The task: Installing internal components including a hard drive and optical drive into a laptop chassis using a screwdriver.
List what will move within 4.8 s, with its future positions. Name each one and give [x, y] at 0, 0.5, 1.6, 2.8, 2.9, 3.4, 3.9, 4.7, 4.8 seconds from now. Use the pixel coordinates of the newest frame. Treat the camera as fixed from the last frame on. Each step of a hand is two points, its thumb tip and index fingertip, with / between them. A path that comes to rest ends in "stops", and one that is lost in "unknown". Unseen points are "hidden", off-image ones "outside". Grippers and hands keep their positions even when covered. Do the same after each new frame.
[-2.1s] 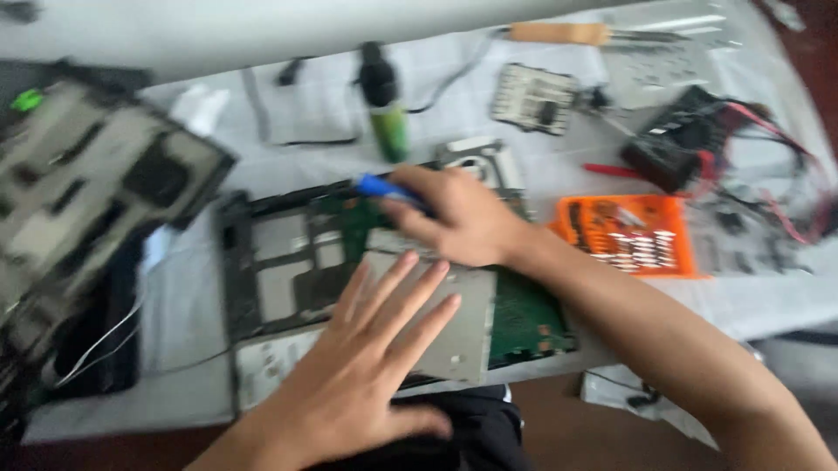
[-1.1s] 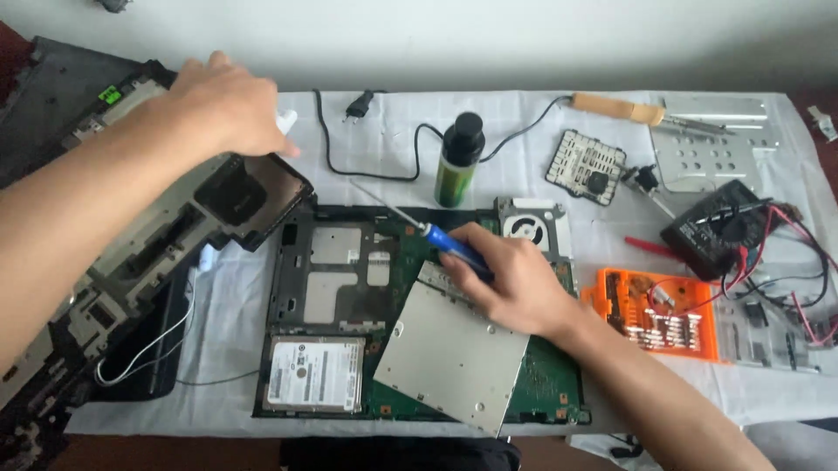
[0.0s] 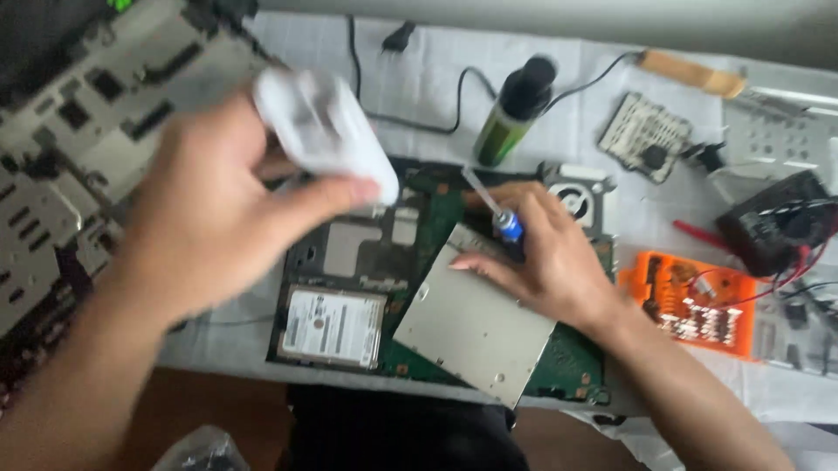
blue-handled screwdriver: [504, 222] [498, 226] [489, 232] stops
white plastic cleaning brush: [327, 135] [395, 247] [393, 219] [320, 167] [368, 192] [297, 188] [310, 248] [299, 172] [309, 198]
black and silver laptop casing: [92, 131] [92, 131] [92, 131] [92, 131] [92, 131] [92, 131] [162, 158] [126, 159] [125, 161]
left hand: [363, 177]/[348, 109] [407, 271]/[405, 229] [401, 248]/[394, 210] [351, 203]/[318, 179] [377, 217]/[356, 183] [331, 222]/[297, 199] [342, 268]/[326, 237] [335, 196]/[318, 159] [330, 211]/[320, 178]
right hand: [458, 273]/[481, 204] [459, 280]/[476, 203] [473, 242]/[493, 235] [481, 239]/[493, 232] [481, 240]/[492, 233] [479, 241]/[491, 232] [476, 246]/[496, 235] stops

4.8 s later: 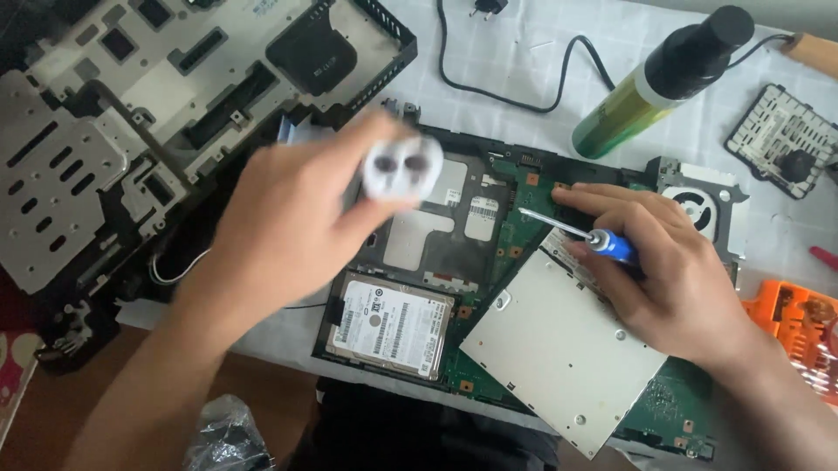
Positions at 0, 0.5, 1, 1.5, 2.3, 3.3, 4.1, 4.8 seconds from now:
white plastic cleaning brush: [399, 170] [366, 158] [400, 164] [438, 92] [457, 203] [498, 235] [338, 154] [413, 130]
black and silver laptop casing: [190, 98] [188, 98] [164, 71] [171, 78] stops
left hand: [409, 190]/[404, 149] [391, 199]/[380, 152] [425, 191]/[399, 150] [477, 136]/[449, 93] [470, 235]/[459, 185] [489, 284]/[495, 238] [366, 169]/[335, 149] [433, 146]/[407, 98]

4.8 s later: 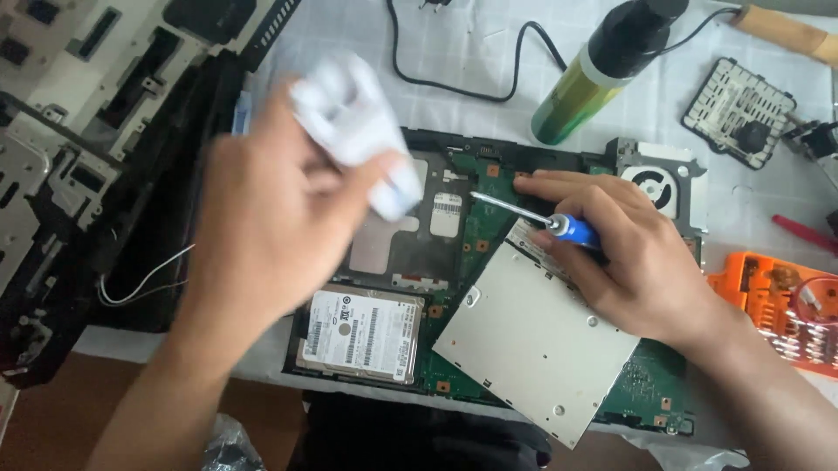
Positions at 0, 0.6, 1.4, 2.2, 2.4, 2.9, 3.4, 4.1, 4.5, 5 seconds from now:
white plastic cleaning brush: [357, 131] [405, 188] [384, 142] [435, 155] [407, 156] [279, 196] [310, 112] [402, 137] [422, 186] [307, 209]
left hand: [380, 145]/[348, 97] [421, 212]/[411, 165] [410, 167]/[375, 136] [459, 181]/[438, 127] [429, 183]/[413, 142] [314, 233]/[291, 186] [341, 133]/[312, 102] [430, 181]/[427, 126] [438, 225]/[439, 178] [342, 229]/[303, 196]
right hand: [535, 241]/[563, 227] [537, 241]/[562, 226] [536, 243]/[564, 229] [546, 243]/[544, 187] [546, 241]/[540, 187] [544, 242]/[535, 189] stops

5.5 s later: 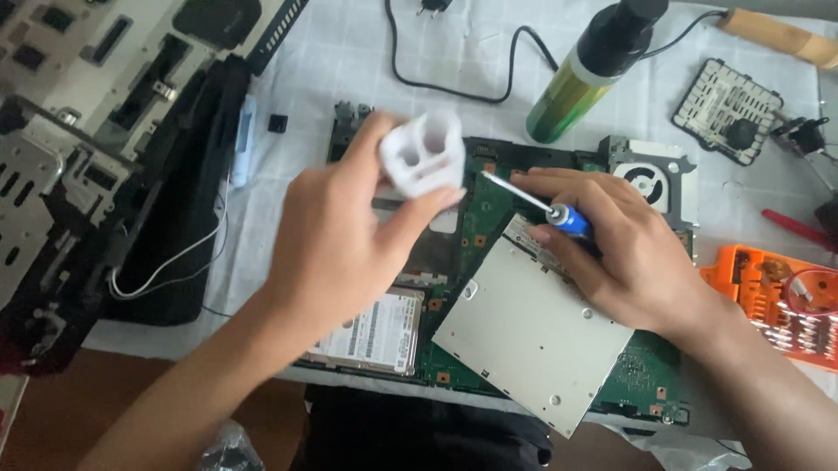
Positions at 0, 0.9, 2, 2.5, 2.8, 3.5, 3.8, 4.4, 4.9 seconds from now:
white plastic cleaning brush: [423, 157] [281, 199] [346, 116] [293, 152] [403, 147] [392, 208] [349, 233] [371, 149] [317, 124]
left hand: [459, 202]/[436, 168] [314, 237]/[286, 209] [369, 141]/[354, 99] [324, 196]/[306, 155] [421, 164]/[406, 123] [400, 257]/[414, 201] [359, 276]/[372, 240] [383, 173]/[375, 127] [346, 157]/[328, 125]

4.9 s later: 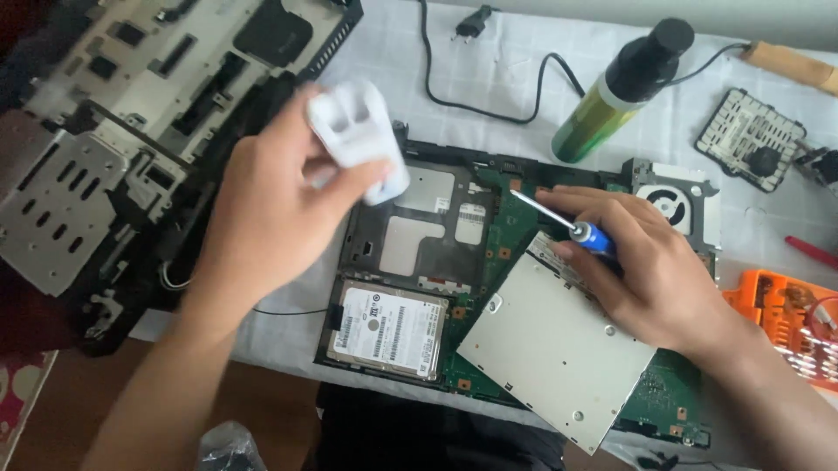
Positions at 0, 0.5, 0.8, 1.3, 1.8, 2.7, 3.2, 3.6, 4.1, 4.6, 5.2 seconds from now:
blue-handled screwdriver: [581, 232] [580, 234] [576, 234] [576, 235] [579, 234] [577, 232] [579, 233] [575, 238] [578, 235] [593, 227] [660, 178]
white plastic cleaning brush: [359, 137] [374, 158] [317, 206] [397, 192] [432, 118] [396, 204] [459, 128] [365, 155] [271, 182] [317, 174] [299, 216]
left hand: [383, 168]/[369, 138] [400, 198]/[397, 155] [335, 218]/[314, 183] [414, 201]/[397, 166] [460, 153]/[449, 105] [410, 243]/[411, 200] [469, 153]/[459, 100] [371, 160]/[357, 101] [289, 174]/[253, 135] [355, 197]/[308, 149] [541, 422]/[568, 246]
right hand: [560, 252]/[550, 200] [559, 251]/[556, 209] [557, 249]/[576, 232] [556, 252]/[557, 213] [558, 253]/[563, 224] [558, 252]/[550, 200] [558, 252]/[553, 207] [556, 253]/[552, 208] [559, 253]/[550, 204] [568, 246]/[570, 207] [620, 192]/[619, 244]

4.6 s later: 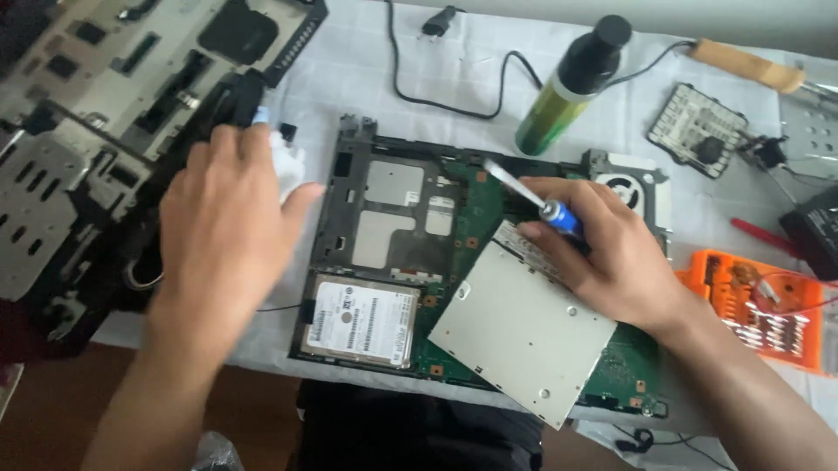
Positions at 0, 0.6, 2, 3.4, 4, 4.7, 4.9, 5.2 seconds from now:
blue-handled screwdriver: [553, 212] [611, 163] [592, 173] [569, 182] [566, 184] stops
white plastic cleaning brush: [285, 167] [249, 218] stops
slim optical drive: [522, 326] [529, 329] [353, 167] [370, 211] [377, 209] [353, 191] [359, 197] [369, 201]
left hand: [326, 191]/[277, 144] [513, 401]/[531, 231] [301, 189]/[304, 142] [347, 229]/[316, 168] [395, 241]/[313, 135] [310, 185]/[307, 145] [323, 197]/[316, 155] [407, 230]/[323, 159]
right hand: [531, 230]/[531, 194] [576, 178]/[578, 228] [557, 199]/[571, 253] [539, 204]/[557, 247] [539, 205]/[556, 250] [536, 209]/[553, 251] stops

